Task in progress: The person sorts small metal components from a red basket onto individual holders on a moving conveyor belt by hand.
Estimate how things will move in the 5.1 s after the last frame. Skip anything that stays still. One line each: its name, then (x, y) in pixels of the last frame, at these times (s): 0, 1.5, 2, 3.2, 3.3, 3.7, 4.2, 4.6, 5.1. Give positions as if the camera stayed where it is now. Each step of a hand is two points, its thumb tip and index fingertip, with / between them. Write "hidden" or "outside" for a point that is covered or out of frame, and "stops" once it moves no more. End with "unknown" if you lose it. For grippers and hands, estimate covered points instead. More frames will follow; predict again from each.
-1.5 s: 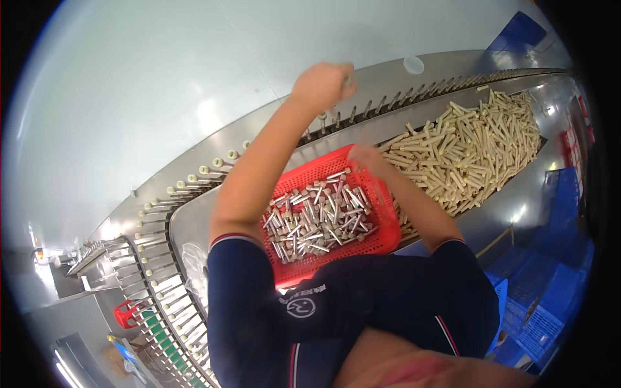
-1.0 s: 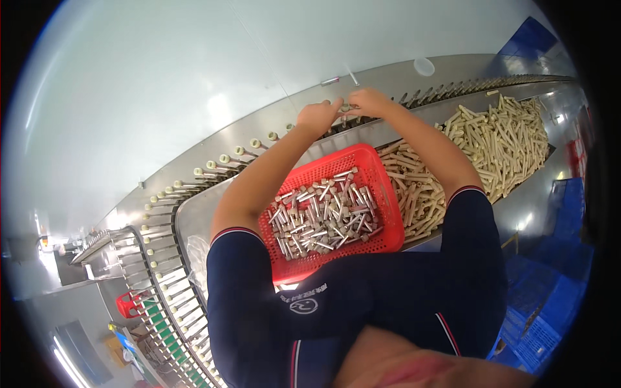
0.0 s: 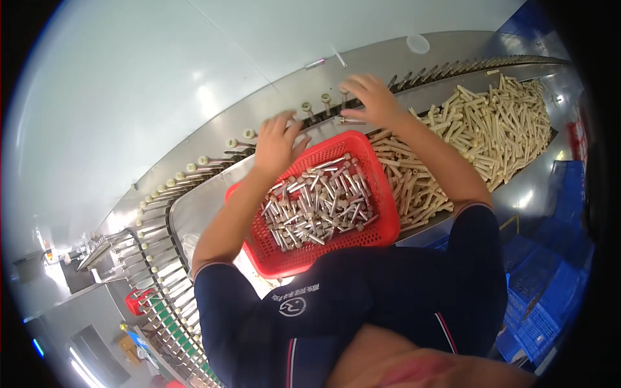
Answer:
bunch of capped metal tubes: hidden (332, 209) (303, 103) hidden hidden hidden hidden hidden hidden
left hand: (312, 147)/(307, 124) (301, 205)/(297, 188) (274, 137)/(266, 133) (221, 197)/(197, 168) (221, 191)/(209, 168) (214, 219)/(209, 206) (195, 210)/(187, 195) (247, 252)/(236, 223) (224, 164)/(216, 164)
right hand: (345, 120)/(342, 95) (333, 181)/(327, 160) (294, 121)/(297, 106) (251, 186)/(232, 155) (233, 189)/(218, 168) (239, 219)/(234, 201) (201, 210)/(202, 202) (285, 246)/(274, 226) (237, 176)/(235, 164)

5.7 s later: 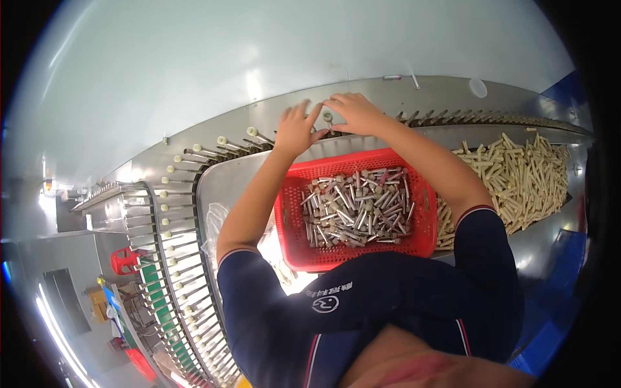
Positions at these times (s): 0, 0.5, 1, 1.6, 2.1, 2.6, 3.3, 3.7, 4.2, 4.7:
metal tube with beige cap: hidden hidden hidden hidden hidden hidden (299, 176) (270, 142) (270, 142) hidden
bunch of capped metal tubes: hidden hidden hidden hidden hidden hidden hidden hidden (321, 189) (260, 147)
left hand: (323, 126)/(318, 114) (343, 181)/(345, 164) (284, 127)/(276, 124) (253, 138)/(240, 119) (259, 124)/(248, 125) (251, 147)/(236, 129) (290, 207)/(287, 196) (258, 146)/(250, 132) (289, 202)/(286, 185) (258, 152)/(252, 143)
right hand: (334, 124)/(329, 105) (381, 185)/(362, 162) (297, 123)/(305, 117) (274, 145)/(269, 127) (263, 120)/(272, 113) (298, 165)/(287, 144) (302, 184)/(300, 174) (275, 147)/(269, 126) (324, 191)/(306, 176) (267, 153)/(265, 139)

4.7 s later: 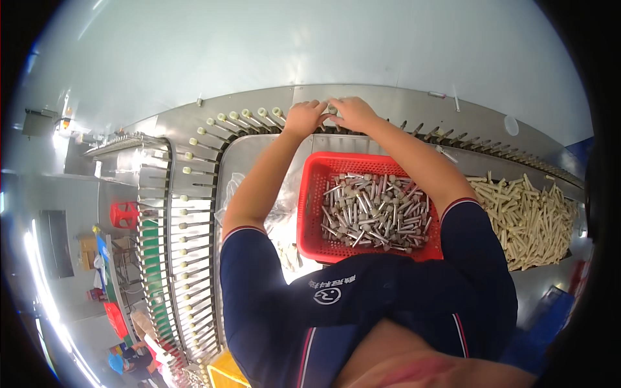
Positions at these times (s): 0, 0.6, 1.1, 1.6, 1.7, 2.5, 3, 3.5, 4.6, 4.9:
bunch of capped metal tubes: hidden hidden hidden (388, 67) (397, 38) (378, 105) hidden hidden hidden hidden
metal tube with beige cap: hidden hidden hidden hidden hidden hidden hidden hidden (358, 137) (366, 104)
left hand: (327, 116)/(323, 107) (356, 194)/(359, 180) (323, 105)/(315, 101) (362, 160)/(355, 159) (365, 188)/(358, 185) (364, 94)/(354, 93) (356, 151)/(354, 136) (360, 95)/(351, 94) (364, 128)/(357, 120) (369, 127)/(365, 108)
right hand: (337, 120)/(338, 107) (400, 202)/(391, 180) (333, 109)/(336, 101) (381, 69)/(386, 62) (393, 48)/(398, 43) (372, 103)/(376, 98) (389, 169)/(383, 154) (398, 87)/(404, 82) (392, 111)/(389, 105) (394, 121)/(399, 100)

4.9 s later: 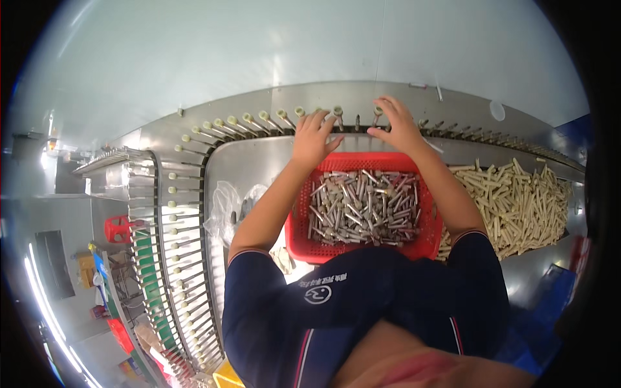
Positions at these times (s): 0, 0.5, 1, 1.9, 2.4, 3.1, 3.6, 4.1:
bunch of capped metal tubes: hidden hidden hidden hidden (471, 103) (417, 128) hidden hidden
left hand: (344, 140)/(338, 122) (395, 128)/(386, 127) (388, 134)/(390, 118) (387, 146)/(391, 124) (428, 108)/(415, 103) (401, 127)/(397, 117) (365, 167)/(364, 150) (361, 121)/(355, 111)
right hand: (369, 133)/(372, 110) (424, 150)/(419, 151) (399, 128)/(403, 117) (420, 139)/(422, 122) (464, 104)/(466, 102) (417, 127)/(420, 120) (404, 176)/(405, 155) (374, 110)/(384, 107)

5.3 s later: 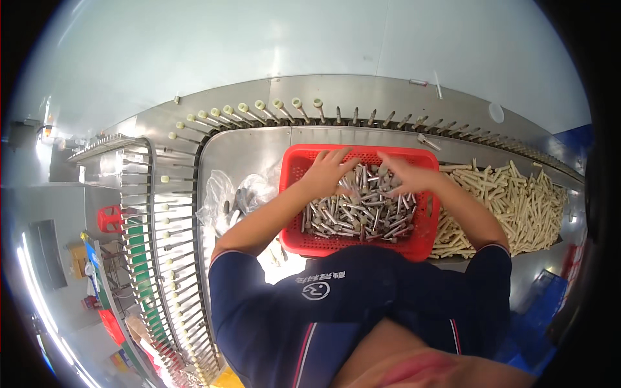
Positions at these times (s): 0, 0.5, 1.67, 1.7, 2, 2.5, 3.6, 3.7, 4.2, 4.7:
metal tube with beige cap: hidden hidden (363, 103) (361, 129) hidden hidden hidden hidden hidden hidden
metal tube with beige cap: hidden hidden (333, 153) (340, 172) hidden hidden hidden hidden hidden hidden
bunch of capped metal tubes: hidden hidden hidden hidden hidden hidden (306, 92) (310, 131) hidden hidden
left hand: (346, 173)/(349, 154) (322, 106)/(315, 99) (326, 123)/(324, 119) (336, 155)/(334, 147) (303, 132)/(297, 111) (314, 93)/(314, 83) (315, 98)/(307, 84) (317, 137)/(315, 119) (293, 99)/(287, 82) (335, 118)/(328, 109)
right hand: (390, 187)/(379, 154) (334, 99)/(338, 93) (346, 108)/(348, 102) (355, 134)/(353, 123) (345, 141)/(345, 121) (315, 93)/(319, 85) (349, 63)/(347, 62) (354, 52)/(344, 52) (314, 103)/(313, 82) (352, 63)/(358, 61)

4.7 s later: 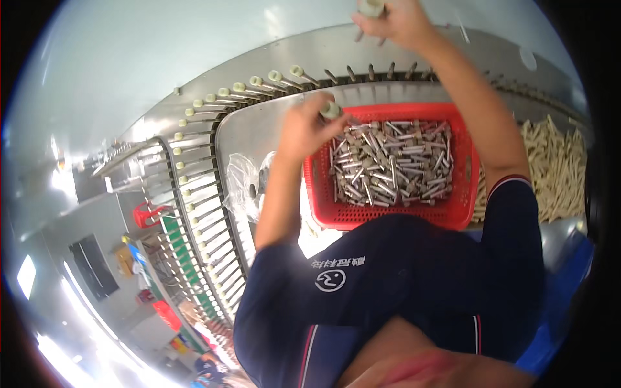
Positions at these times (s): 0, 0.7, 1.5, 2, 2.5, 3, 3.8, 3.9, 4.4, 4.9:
bunch of capped metal tubes: (370, 16) (372, 88) hidden hidden hidden hidden hidden hidden hidden hidden
bunch of capped metal tubes: (332, 112) (344, 90) hidden hidden hidden hidden hidden hidden hidden hidden
bunch of capped metal tubes: hidden hidden hidden hidden hidden (354, 54) (357, 80) (371, 75) hidden hidden
bunch of capped metal tubes: hidden hidden hidden hidden hidden (325, 65) (335, 79) (344, 78) hidden hidden
left hand: (348, 118)/(337, 107) (353, 86)/(341, 80) (394, 142)/(388, 124) (328, 47)/(320, 55) (348, 127)/(343, 112) (320, 45)/(314, 50) (346, 80)/(332, 72) (353, 73)/(335, 70) (369, 158)/(361, 132) (359, 67)/(344, 50)
right hand: (361, 38)/(369, 32) (375, 91)/(373, 77) (425, 121)/(423, 103) (359, 51)/(369, 43) (403, 149)/(393, 97) (354, 59)/(358, 50) (355, 86)/(355, 75) (360, 79)/(359, 72) (428, 156)/(422, 124) (400, 76)/(402, 66)

